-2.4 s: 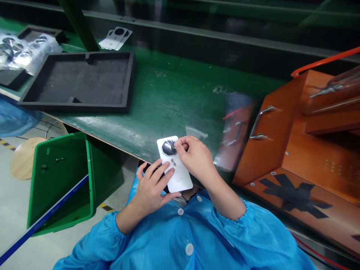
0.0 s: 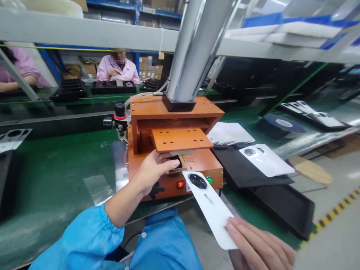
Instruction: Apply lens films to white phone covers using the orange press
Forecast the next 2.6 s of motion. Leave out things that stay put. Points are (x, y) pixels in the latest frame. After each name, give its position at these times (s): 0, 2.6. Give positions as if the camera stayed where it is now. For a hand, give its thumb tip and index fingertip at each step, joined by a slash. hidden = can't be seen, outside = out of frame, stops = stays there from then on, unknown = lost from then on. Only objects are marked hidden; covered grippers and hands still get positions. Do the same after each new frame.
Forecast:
white phone cover: (211, 208) (171, 159)
white phone cover: (175, 160) (170, 231)
left hand: (181, 162)/(176, 151) (155, 234)/(158, 238)
right hand: (239, 235)/(226, 231) (175, 147)/(176, 141)

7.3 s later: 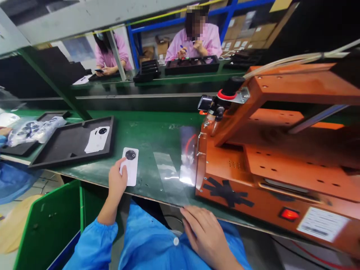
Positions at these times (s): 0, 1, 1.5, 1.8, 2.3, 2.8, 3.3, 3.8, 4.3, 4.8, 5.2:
green plastic bin: (56, 229) (56, 229) (56, 229) (56, 229) (56, 229) (56, 229) (56, 229) (56, 229) (56, 229) (56, 247) (70, 238)
clear plastic film sheet: (168, 175) (163, 218) (169, 194) (164, 192) (160, 206) (160, 210) (161, 213) (160, 212) (88, 221) hidden hidden
small clear lens film: hidden hidden hidden hidden hidden hidden hidden hidden (180, 209) (173, 204) (168, 201)
left hand: (124, 166)/(125, 159) (159, 186)/(160, 184) (167, 191)/(169, 192) (165, 195)/(170, 198) (159, 204)/(166, 208) (160, 208)/(164, 210) (161, 214)/(165, 217) (158, 214)/(165, 214) (71, 205)/(78, 199) (87, 206)/(82, 206) (103, 210)/(101, 211)

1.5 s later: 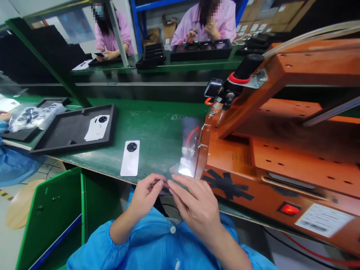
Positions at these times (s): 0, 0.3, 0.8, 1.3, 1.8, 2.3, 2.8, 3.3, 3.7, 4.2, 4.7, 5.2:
green plastic bin: (59, 219) (59, 219) (59, 219) (59, 219) (59, 219) (59, 219) (59, 219) (59, 226) (72, 219) (71, 205) (71, 205) (74, 206)
clear plastic film sheet: (166, 184) (162, 181) (157, 195) (157, 198) (157, 201) (156, 200) (88, 205) hidden hidden hidden hidden hidden
small clear lens film: hidden hidden hidden hidden hidden hidden (177, 198) (171, 194) (165, 190) (157, 189) (152, 190) (158, 187)
left hand: (165, 180)/(167, 182) (163, 184)/(168, 187) (156, 193)/(163, 196) (157, 196)/(161, 198) (158, 202)/(161, 205) (155, 202)/(162, 202) (72, 189)/(78, 184) (88, 192)/(83, 191) (103, 196)/(101, 196) (154, 194)/(160, 189) (145, 188)/(150, 192) (101, 208)/(96, 199)
right hand: (175, 190)/(170, 185) (168, 185)/(164, 180) (163, 191)/(158, 191) (159, 195)/(156, 191) (162, 195)/(158, 197) (159, 197)/(158, 195) (185, 193)/(184, 191) unknown

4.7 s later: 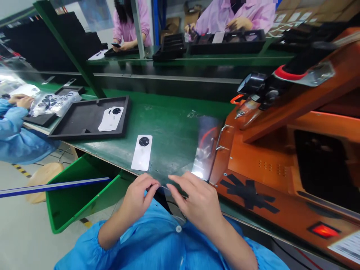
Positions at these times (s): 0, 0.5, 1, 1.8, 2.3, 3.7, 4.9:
white phone cover: (326, 171) (326, 171) (326, 171) (326, 171) (326, 171) hidden (313, 168)
white phone cover: (142, 152) (142, 152) (142, 152) (167, 172) (170, 175) (171, 175) outside
green plastic bin: (84, 191) (85, 190) (89, 211) (88, 198) (88, 198) (88, 198) hidden
small clear lens film: (164, 186) (171, 184) (172, 180) (171, 159) (170, 162) (170, 161) hidden
left hand: (156, 183)/(160, 187) (109, 195)/(105, 186) (114, 205)/(113, 205) (157, 186)/(164, 179) (165, 192)/(170, 185) (165, 192)/(170, 184) (306, 150)/(277, 143)
right hand: (173, 183)/(172, 178) (177, 183)/(176, 188) (176, 178)/(177, 186) (177, 158)/(178, 165) (172, 159)/(174, 166) (174, 159)/(173, 160) outside

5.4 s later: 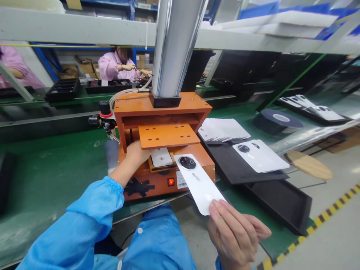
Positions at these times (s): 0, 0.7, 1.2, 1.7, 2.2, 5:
white phone cover: (160, 155) (119, 236) (113, 242) (138, 229) hidden hidden
white phone cover: (199, 184) (165, 153) (161, 157) (161, 154) (170, 167) (170, 167)
left hand: (156, 145)/(151, 140) (119, 214)/(110, 230) (108, 236)/(99, 247) (135, 225)/(128, 235) (132, 214)/(133, 225) (9, 205)/(9, 204)
right hand: (214, 207)/(208, 210) (174, 161)/(167, 159) (164, 165)/(162, 162) (153, 162)/(155, 157) (201, 191)/(202, 177) unknown

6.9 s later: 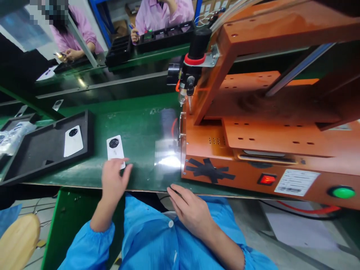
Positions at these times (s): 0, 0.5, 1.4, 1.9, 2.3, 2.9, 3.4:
white phone cover: (116, 151) (116, 154) (116, 154) (117, 156) (149, 178) (152, 177) (152, 176)
clear plastic film sheet: (167, 160) (169, 158) (163, 158) (150, 161) hidden hidden hidden
small clear lens film: hidden hidden (159, 171) (148, 174) (138, 163) (144, 164) (145, 164)
left hand: (132, 165)/(128, 160) (158, 177)/(160, 172) (162, 179)/(163, 175) (140, 180)/(127, 161) (154, 198)/(150, 185) (149, 193)/(149, 182) (149, 193)/(149, 181)
right hand: (175, 198)/(167, 190) (165, 180)/(158, 173) (167, 183)/(165, 182) (150, 174)/(152, 182) (139, 156)/(144, 160) (147, 159)/(149, 164) (148, 158)/(149, 162)

